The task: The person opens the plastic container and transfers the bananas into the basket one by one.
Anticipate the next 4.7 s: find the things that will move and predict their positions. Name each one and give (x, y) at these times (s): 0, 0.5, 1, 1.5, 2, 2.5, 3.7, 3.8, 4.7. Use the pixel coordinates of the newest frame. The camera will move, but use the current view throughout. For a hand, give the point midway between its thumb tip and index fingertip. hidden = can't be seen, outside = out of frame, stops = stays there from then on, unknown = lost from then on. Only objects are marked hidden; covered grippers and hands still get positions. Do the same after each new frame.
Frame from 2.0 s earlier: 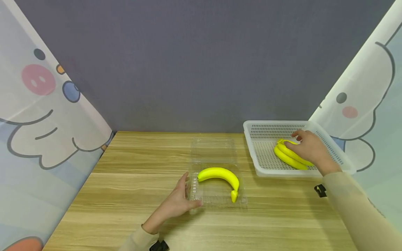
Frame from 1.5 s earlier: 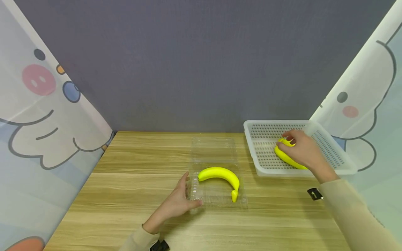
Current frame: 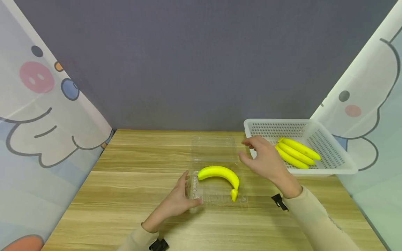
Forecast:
right hand: (242, 150) (229, 158) (219, 165) (214, 172) (210, 175) (208, 178) (205, 180) (205, 179) (207, 174)

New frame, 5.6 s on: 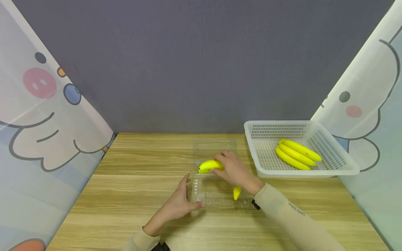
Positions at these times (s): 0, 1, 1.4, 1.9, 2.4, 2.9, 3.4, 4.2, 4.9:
yellow banana: (225, 167) (232, 157) (237, 154) (244, 150) (251, 144) (259, 138) (268, 134) (281, 131) (282, 136)
right hand: (212, 168) (220, 158) (225, 154) (234, 150) (241, 143) (250, 138) (260, 133) (274, 130) (276, 134)

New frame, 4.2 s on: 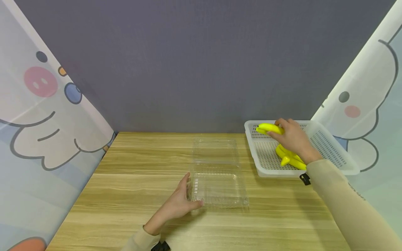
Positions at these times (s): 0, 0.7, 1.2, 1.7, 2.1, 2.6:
yellow banana: (281, 131) (282, 136) (281, 140) (279, 144) (272, 150) (272, 150)
right hand: (274, 130) (276, 133) (274, 139) (272, 143) (274, 146) (275, 141)

